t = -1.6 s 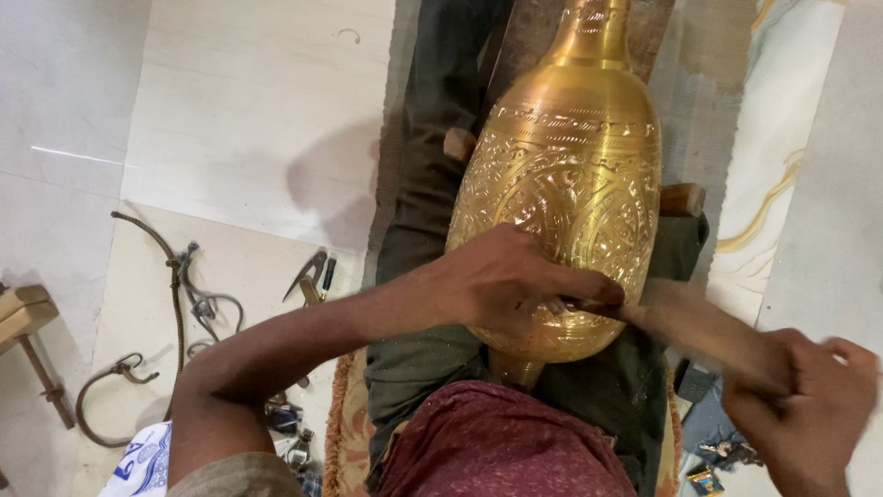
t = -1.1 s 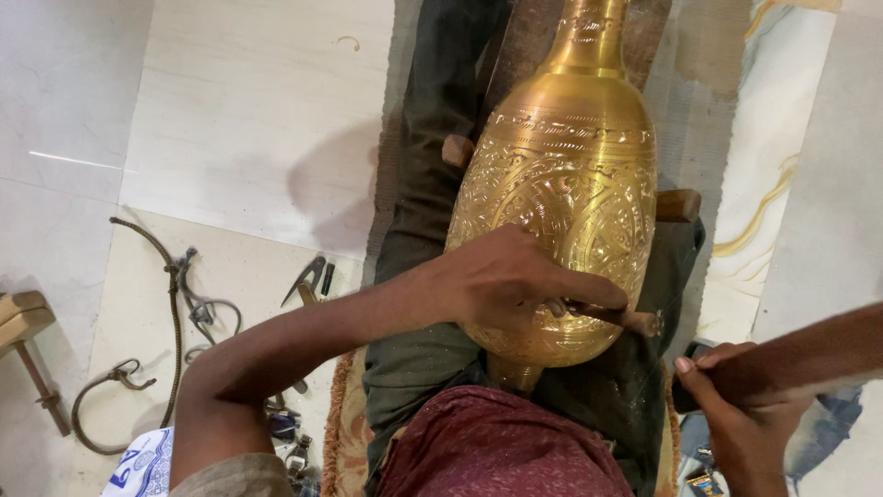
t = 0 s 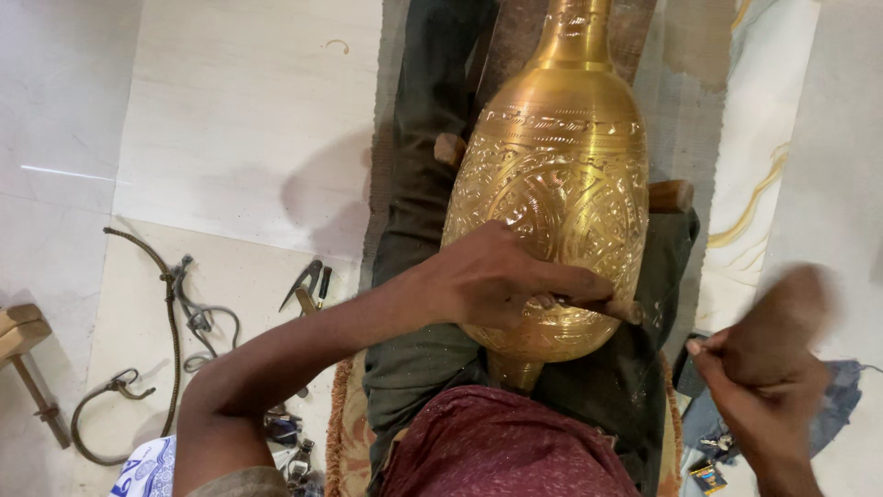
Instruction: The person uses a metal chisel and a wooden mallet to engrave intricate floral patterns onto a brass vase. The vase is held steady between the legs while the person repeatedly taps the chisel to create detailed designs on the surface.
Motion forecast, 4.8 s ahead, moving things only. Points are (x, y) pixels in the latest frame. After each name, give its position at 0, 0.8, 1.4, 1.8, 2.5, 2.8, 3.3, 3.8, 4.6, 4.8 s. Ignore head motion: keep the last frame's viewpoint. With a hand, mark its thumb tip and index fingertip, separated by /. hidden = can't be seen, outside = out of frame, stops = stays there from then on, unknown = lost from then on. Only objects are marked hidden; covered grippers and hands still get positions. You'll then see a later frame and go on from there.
metal chisel: (596, 304) (594, 311) (479, 277) (496, 292) hidden hidden hidden hidden hidden hidden
wooden mallet stick: (775, 329) (805, 378) (675, 333) (586, 248) (584, 284) (497, 289) (572, 295) (562, 289) (560, 290) (466, 299)
left hand: (534, 293)/(600, 285) (540, 324)/(598, 289) (508, 300)/(483, 272) (511, 294)/(499, 266) (492, 306)/(487, 315) (487, 315)/(477, 328) (505, 313)/(492, 291) (494, 314)/(482, 299) (492, 322)/(485, 330) (494, 321)/(487, 320)
right hand: (698, 347)/(711, 346) (732, 337)/(763, 339) (575, 377)/(589, 375) (608, 332)/(628, 297) (623, 296)/(642, 270) (576, 291)/(587, 259) (612, 310)/(615, 285) (617, 332)/(594, 275) (623, 334)/(625, 282) (637, 355)/(610, 293)

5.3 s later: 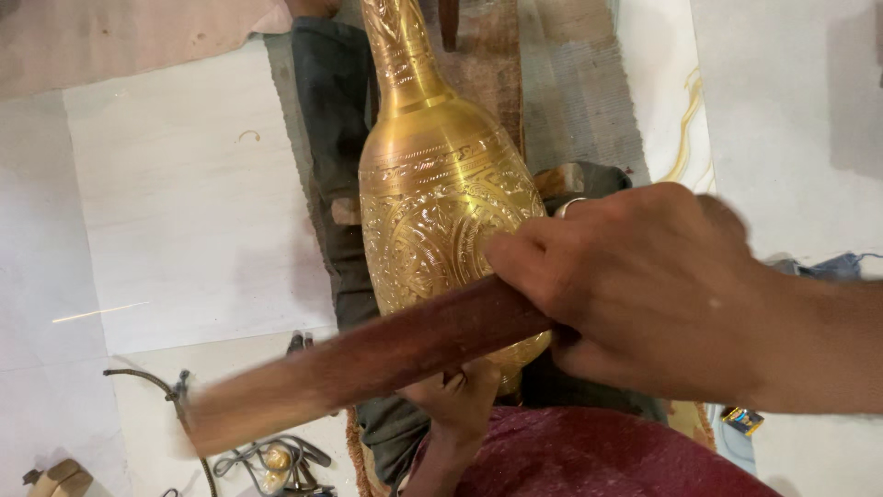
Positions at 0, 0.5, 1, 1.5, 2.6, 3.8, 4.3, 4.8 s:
metal chisel: hidden hidden hidden (433, 271) (520, 270) (512, 263) (513, 265) (498, 273)
wooden mallet stick: (448, 329) (444, 326) (469, 322) (652, 258) (627, 189) (654, 107) (584, 148) (517, 223)
left hand: (468, 354)/(453, 334) (466, 339)/(464, 336) (467, 331)/(468, 322) (460, 290)/(445, 258) (484, 320)/(505, 255) (467, 302)/(501, 245) (476, 311)/(497, 245) (464, 307)/(490, 239)
right hand: (589, 332)/(577, 274) (542, 307)/(543, 269) (589, 333)/(576, 279) (579, 341)/(590, 331) (646, 284)/(650, 258) (649, 273)/(654, 240) (638, 280)/(642, 244) (648, 273)/(647, 236)

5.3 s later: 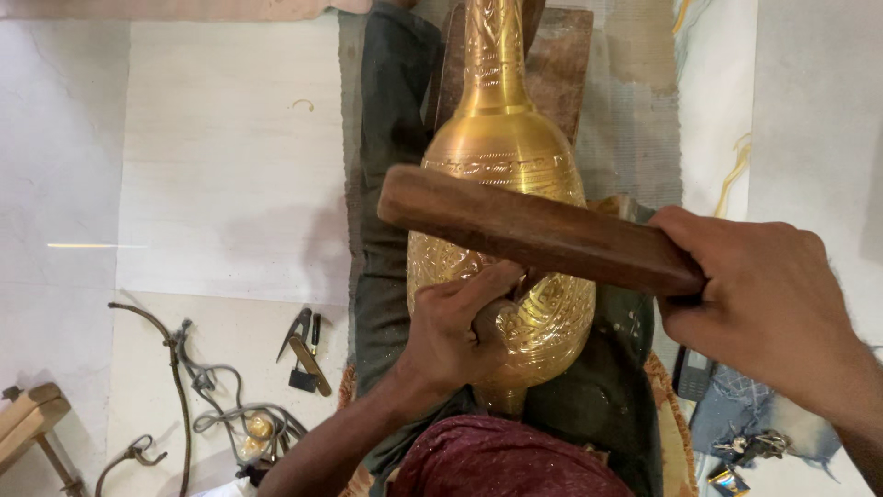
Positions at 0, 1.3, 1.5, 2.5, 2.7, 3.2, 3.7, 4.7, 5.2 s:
metal chisel: (524, 284) (521, 274) (400, 258) (412, 65) (406, 62) (433, 55) (385, 94) (522, 291) (451, 250)
wooden mallet stick: (545, 235) (541, 182) (641, 152) (612, 254) (642, 263) (666, 281) (658, 272) (588, 277) (563, 263)
left hand: (490, 320)/(513, 263) (485, 305)/(505, 256) (428, 273)/(405, 249) (427, 74)/(416, 44) (420, 72)/(413, 35) (448, 63)/(447, 29) (412, 123)/(389, 82) (487, 307)/(517, 272) (467, 273)/(465, 241)
right hand: (668, 310)/(673, 267) (662, 298)/(649, 248) (633, 267)/(639, 230) (628, 252)/(586, 206) (632, 290)/(616, 221) (636, 317)/(624, 276) (628, 306)/(614, 258) (591, 360)/(618, 356) (583, 346)/(603, 321)

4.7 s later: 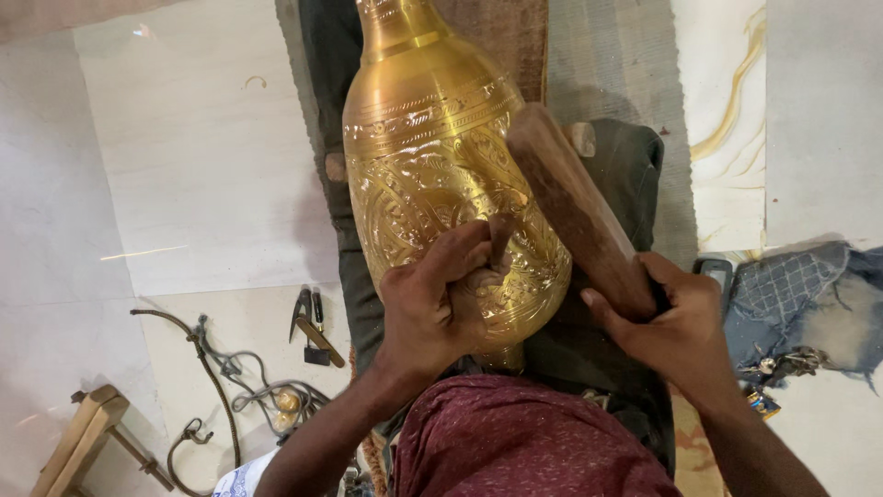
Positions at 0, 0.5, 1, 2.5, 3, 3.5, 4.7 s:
metal chisel: (498, 244) (404, 216) (498, 247) hidden hidden (493, 254) (494, 252)
wooden mallet stick: (582, 214) (550, 204) (562, 198) (493, 210) (497, 215) (550, 120) (590, 95)
left hand: (466, 266)/(487, 225) (430, 236)/(413, 205) (447, 284)/(485, 229) (462, 303)/(474, 252) (463, 296)/(476, 259) (466, 297)/(483, 234) (484, 298)/(476, 241)
right hand: (593, 301)/(623, 292) (581, 289)/(600, 260) (599, 287)/(619, 256) (648, 283)/(632, 233) (639, 285)/(638, 231) (642, 263)/(640, 212) (612, 214)/(626, 185)

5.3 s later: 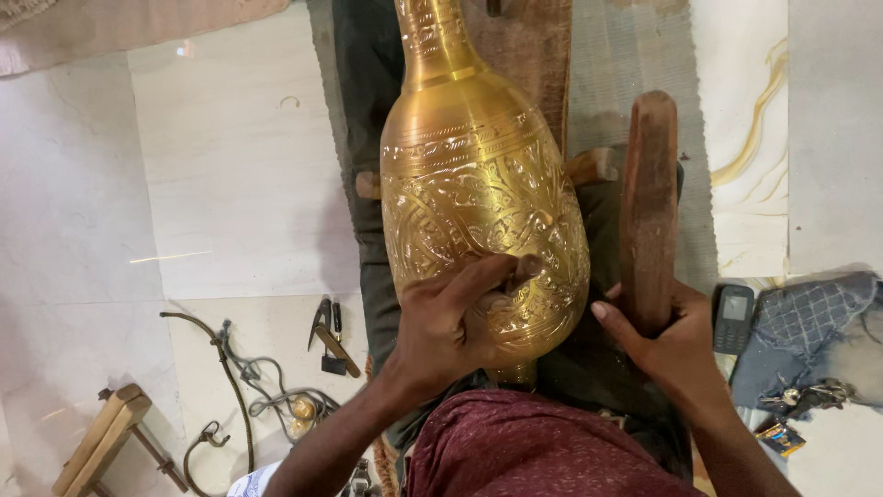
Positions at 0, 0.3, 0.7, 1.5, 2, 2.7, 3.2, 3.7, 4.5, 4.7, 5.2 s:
metal chisel: (516, 276) (542, 278) (543, 273) (543, 277) (521, 289) (520, 285) (514, 277) (506, 268) (597, 273) (590, 277) (551, 281)
wooden mallet stick: (648, 214) (618, 228) (675, 208) (656, 196) (569, 253) (570, 248) (564, 256) (614, 241) (698, 203) (826, 265) (659, 236)
left hand: (491, 305)/(512, 255) (515, 319)/(533, 257) (522, 320)/(529, 259) (501, 315)/(530, 258) (530, 343)/(518, 281) (520, 343)/(523, 276) (509, 318)/(526, 277) (536, 317)/(510, 262) (521, 288)/(585, 247) (522, 279)/(584, 251) (542, 307)/(571, 254)
right hand: (600, 311)/(617, 299) (628, 317)/(657, 300) (693, 297)/(702, 277) (672, 297)/(678, 277) (671, 324)/(676, 274) (689, 325)/(690, 275) (673, 318)/(672, 269) (684, 303)/(689, 272) (661, 322)/(682, 300) (717, 305)/(744, 298) (751, 321)/(753, 296)

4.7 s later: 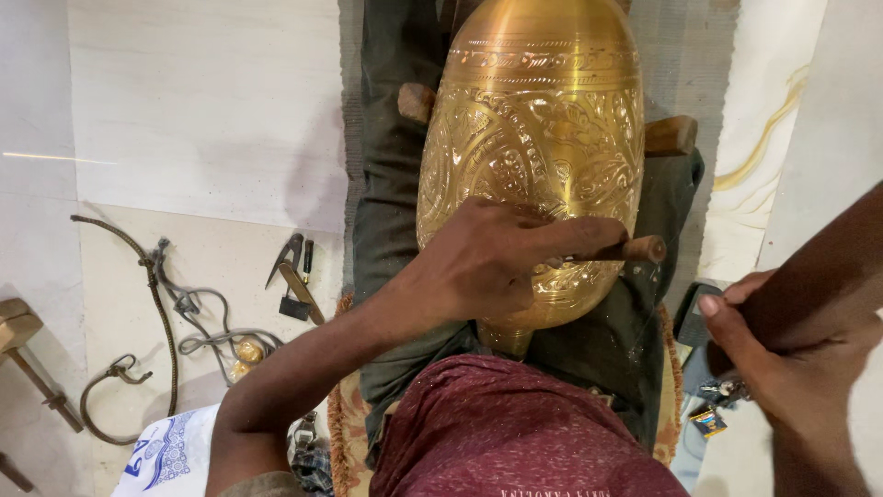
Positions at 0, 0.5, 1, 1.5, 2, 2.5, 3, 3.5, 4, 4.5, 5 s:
metal chisel: (614, 253) (574, 250) (575, 253) (579, 256) (595, 255) (595, 255) (597, 259) (410, 196) (391, 101) outside hidden
wooden mallet stick: (814, 276) (665, 227) (665, 230) (669, 232) (724, 235) (827, 253) (822, 272) (786, 197) (642, 204) (647, 207) (671, 207)
left hand: (535, 244)/(621, 224) (552, 276)/(608, 225) (560, 296)/(599, 227) (532, 286)/(601, 233) (531, 268)/(602, 236) (545, 278)/(594, 231) (557, 294)/(586, 236) (433, 208)/(421, 188) (397, 124)/(381, 81) outside outside
right hand: (706, 299)/(731, 296) (733, 318)/(740, 295) (720, 319)/(727, 288) (732, 328)/(742, 296) (721, 293)/(742, 266) (709, 288)/(733, 268) (719, 267)/(755, 252) (672, 256)/(692, 218) (639, 220)/(606, 178) (641, 219)/(605, 176) (656, 236)/(639, 189)

